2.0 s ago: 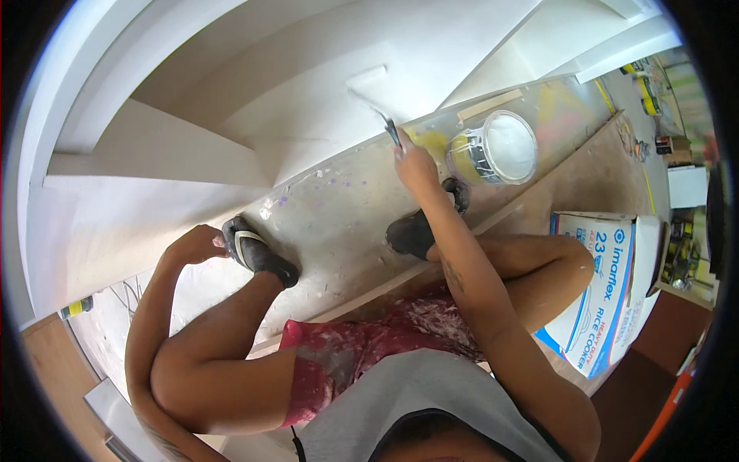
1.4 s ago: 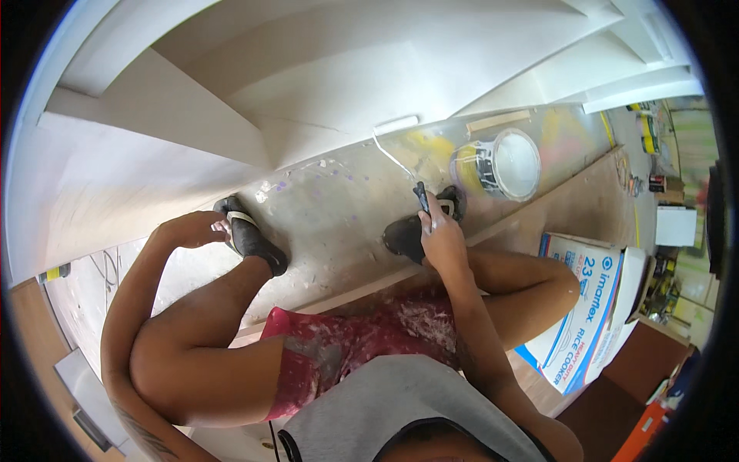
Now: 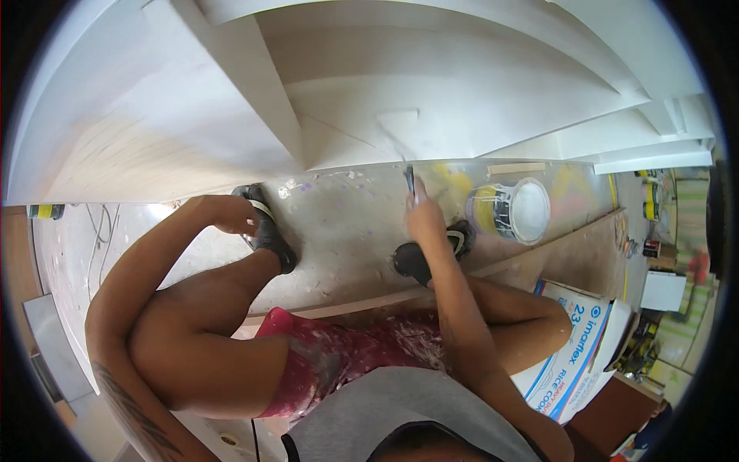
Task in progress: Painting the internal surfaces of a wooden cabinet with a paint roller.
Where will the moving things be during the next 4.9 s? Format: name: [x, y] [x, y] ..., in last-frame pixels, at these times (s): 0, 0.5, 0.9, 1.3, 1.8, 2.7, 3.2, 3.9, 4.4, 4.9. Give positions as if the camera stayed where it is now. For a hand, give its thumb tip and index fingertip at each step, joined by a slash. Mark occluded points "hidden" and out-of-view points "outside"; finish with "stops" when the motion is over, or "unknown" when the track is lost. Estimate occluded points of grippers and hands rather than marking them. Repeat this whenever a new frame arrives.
small white paint roller with dark handle: [398, 149] [367, 46] [384, 159] [393, 170] [371, 50] [400, 140] [392, 52] [427, 170] [412, 50] [429, 178]
left hand: [256, 234]/[250, 232] [273, 239]/[268, 231] [255, 238]/[250, 240] [261, 226]/[261, 220] [278, 235]/[270, 231] [256, 220]/[259, 209] [271, 228]/[270, 231] [252, 229]/[244, 224] [263, 236]/[253, 233] [251, 232]/[247, 221]
right hand: [410, 193]/[416, 178] [370, 67]/[373, 71] [396, 211]/[403, 194] [405, 214]/[411, 199] [371, 72]/[375, 74] [407, 183]/[415, 186] [399, 74]/[402, 84] [435, 210]/[442, 206] [415, 69]/[418, 72] [440, 221]/[448, 217]

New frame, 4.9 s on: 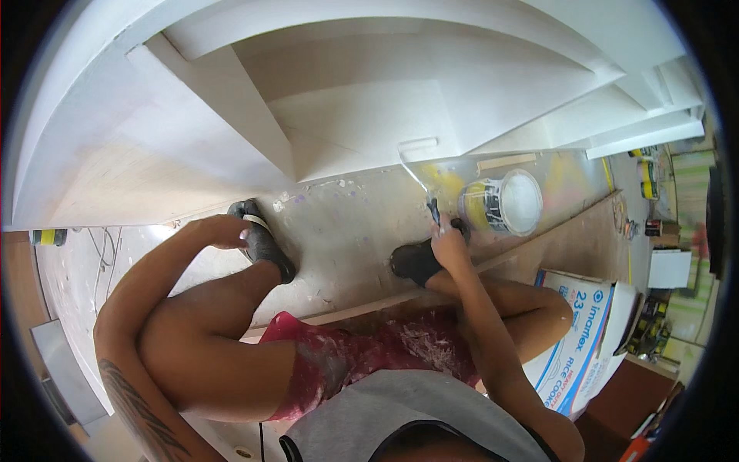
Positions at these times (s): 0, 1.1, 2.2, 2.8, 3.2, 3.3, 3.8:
small white paint roller with dark handle: [418, 179] [444, 218] [533, 219] stops
left hand: [249, 246]/[244, 235] [253, 249]/[244, 247] [220, 229]/[215, 225] stops
right hand: [432, 220]/[440, 216] [472, 270]/[474, 261] [537, 239]/[538, 233] [540, 237]/[539, 233] stops

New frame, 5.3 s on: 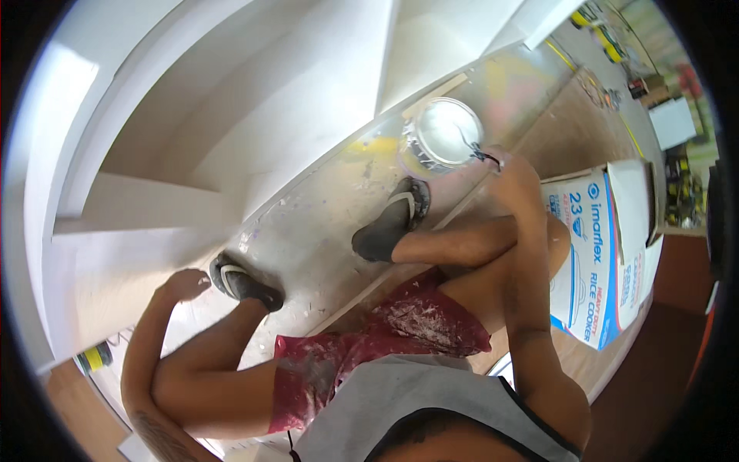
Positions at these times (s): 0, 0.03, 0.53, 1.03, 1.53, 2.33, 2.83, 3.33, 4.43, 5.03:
small white paint roller with dark handle: [469, 146] [470, 147] [475, 146] [427, 157] [264, 158] [290, 176] [253, 126] [274, 174] [246, 145] [279, 178]
left hand: [209, 286]/[206, 282] [209, 287]/[205, 283] [214, 285]/[211, 280] [211, 291]/[210, 288] [231, 298]/[231, 293] [248, 312]/[245, 298] [249, 316]/[246, 302] stops
right hand: [494, 165]/[491, 156] [493, 165]/[491, 155] [505, 175]/[504, 165] [474, 211]/[472, 192] [291, 198]/[281, 170] [315, 223]/[309, 195] [273, 162]/[270, 138] [302, 222]/[296, 192] [265, 178]/[262, 154] [308, 224]/[300, 196]

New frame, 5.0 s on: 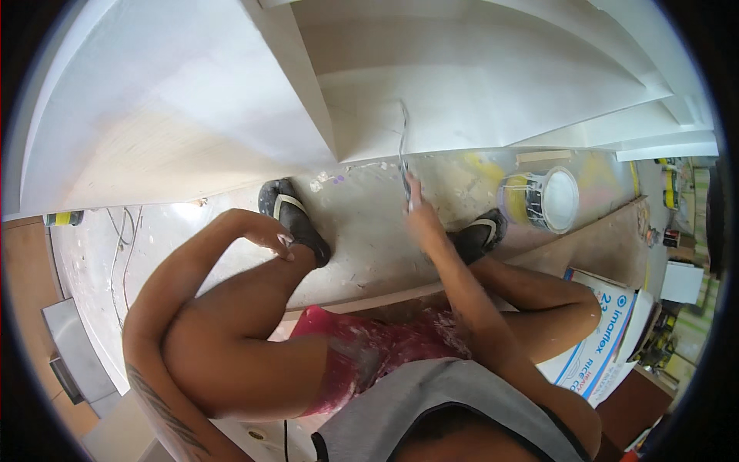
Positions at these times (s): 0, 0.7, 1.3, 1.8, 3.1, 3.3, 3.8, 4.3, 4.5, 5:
small white paint roller with dark handle: [402, 143] [413, 41] [442, 177] [395, 35] [366, 35] [377, 59] [410, 139] [369, 37] [384, 90] [421, 202]
right hand: [406, 202]/[412, 172] [417, 72]/[418, 56] [448, 229]/[452, 199] [399, 67]/[400, 52] [366, 59]/[364, 52] [386, 97]/[382, 74] [417, 192]/[416, 162] [371, 66]/[368, 50] [390, 136]/[390, 111] [429, 262]/[431, 236]

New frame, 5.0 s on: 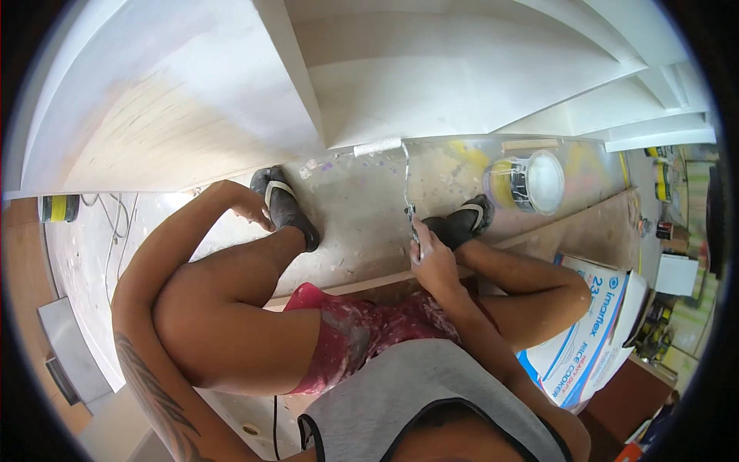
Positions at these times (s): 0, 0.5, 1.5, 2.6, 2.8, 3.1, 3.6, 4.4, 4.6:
small white paint roller with dark handle: [406, 185] [399, 144] [433, 183] [449, 168] [434, 109] [415, 40] [443, 110] [438, 48] [433, 38]
left hand: [274, 235]/[268, 222] [278, 233]/[276, 229] [285, 238]/[269, 235] [282, 238]/[274, 218] [281, 238]/[279, 203] [286, 242]/[287, 207] [284, 241]/[285, 211] [266, 241]/[283, 223] [274, 236]/[282, 221]
right hand: [416, 243]/[417, 217] [403, 203]/[407, 177] [439, 235]/[443, 211] [455, 219]/[459, 197] [438, 152]/[442, 133] [420, 69]/[425, 58] [451, 155]/[454, 138] [442, 76]/[446, 65] [430, 67]/[433, 57]

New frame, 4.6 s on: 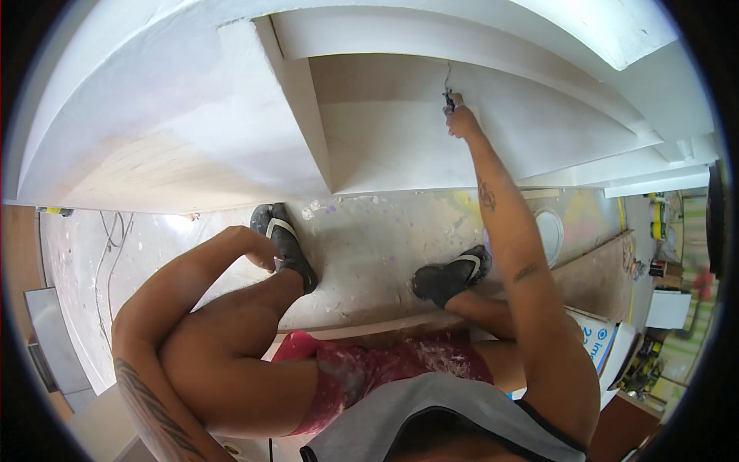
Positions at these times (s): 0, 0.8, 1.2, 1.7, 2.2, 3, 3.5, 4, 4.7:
small white paint roller with dark handle: [447, 82] [419, 168] [393, 82] [415, 240] [573, 272] [551, 250] [556, 254] stops
left hand: [272, 275]/[281, 259] [281, 274]/[273, 271] [286, 282]/[270, 269] [286, 280]/[271, 266] [246, 253]/[234, 235] [250, 241]/[235, 229] [243, 249]/[231, 235] [238, 244]/[228, 233] [240, 251]/[229, 239]
right hand: [441, 113]/[445, 102] [423, 217]/[426, 197] [390, 118]/[398, 103] [427, 290]/[433, 265] [572, 325]/[571, 320] [557, 275]/[560, 274] [559, 279]/[562, 275] [559, 282]/[562, 273] [559, 285]/[563, 274]

